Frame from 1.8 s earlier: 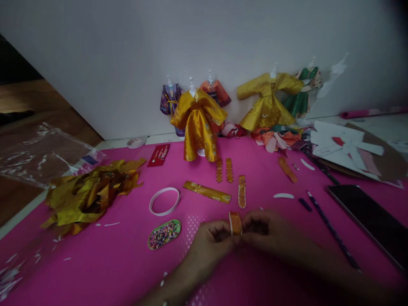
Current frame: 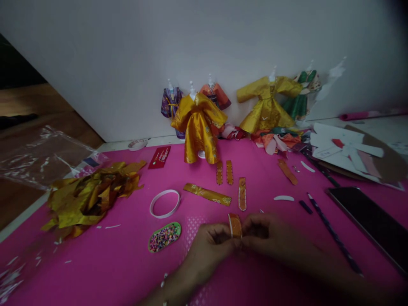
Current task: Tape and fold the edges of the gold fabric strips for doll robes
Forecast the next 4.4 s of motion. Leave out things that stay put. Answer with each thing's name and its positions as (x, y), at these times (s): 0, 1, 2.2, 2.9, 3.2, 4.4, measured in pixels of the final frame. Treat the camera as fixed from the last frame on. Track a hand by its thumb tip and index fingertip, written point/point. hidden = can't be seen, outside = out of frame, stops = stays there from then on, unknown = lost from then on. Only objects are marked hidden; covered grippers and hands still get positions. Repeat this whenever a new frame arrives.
left hand: (249, 244)/(243, 247) (246, 237)/(238, 241) (249, 240)/(239, 244) (248, 239)/(240, 245) (249, 239)/(239, 243) (245, 237)/(238, 241)

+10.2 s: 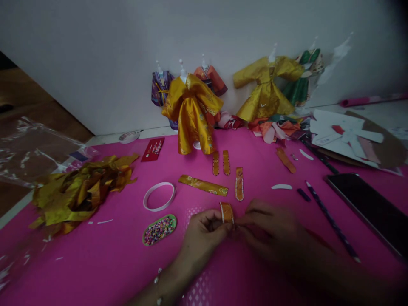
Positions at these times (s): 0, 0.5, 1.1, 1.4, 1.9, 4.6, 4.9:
left hand: (242, 228)/(232, 228) (237, 226)/(231, 230) (235, 227)/(232, 232) (235, 228)/(232, 235) (237, 230)/(233, 235) (243, 235)/(236, 237) (244, 235)/(237, 237)
right hand: (242, 226)/(235, 226) (242, 226)/(237, 231) (243, 226)/(236, 231) (243, 225)/(238, 233) (244, 228)/(238, 234) (232, 231)/(238, 228) unknown

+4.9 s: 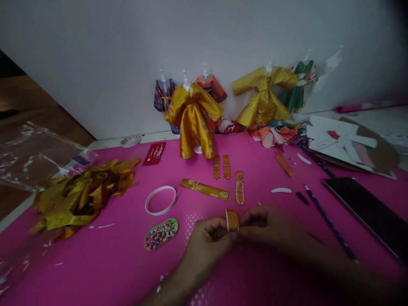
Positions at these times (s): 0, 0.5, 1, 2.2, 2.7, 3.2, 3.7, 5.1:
left hand: (246, 237)/(239, 239) (245, 238)/(239, 242) (246, 237)/(240, 242) (246, 237)/(241, 242) (242, 236)/(241, 241) (241, 235)/(242, 238) (240, 228)/(234, 234) (239, 233)/(234, 236)

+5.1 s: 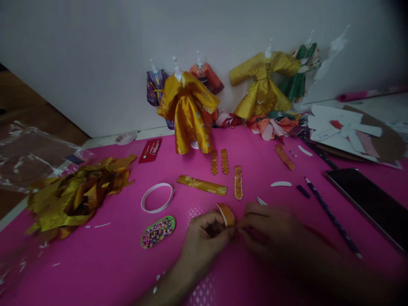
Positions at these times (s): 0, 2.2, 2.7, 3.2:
gold fabric strip with white tape edge: (227, 216) (239, 236) (234, 227) (233, 222)
left hand: (237, 230)/(232, 233) (243, 239)/(238, 220) (228, 230)/(229, 247) (229, 226)/(233, 230)

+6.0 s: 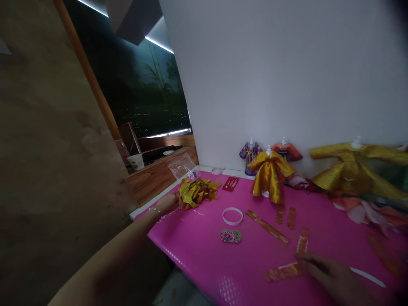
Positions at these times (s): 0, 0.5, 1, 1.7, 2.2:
right hand: (304, 259)/(294, 258) (303, 259)/(294, 258) (305, 258)/(297, 256) (292, 251)/(300, 261) (300, 256)/(310, 275)

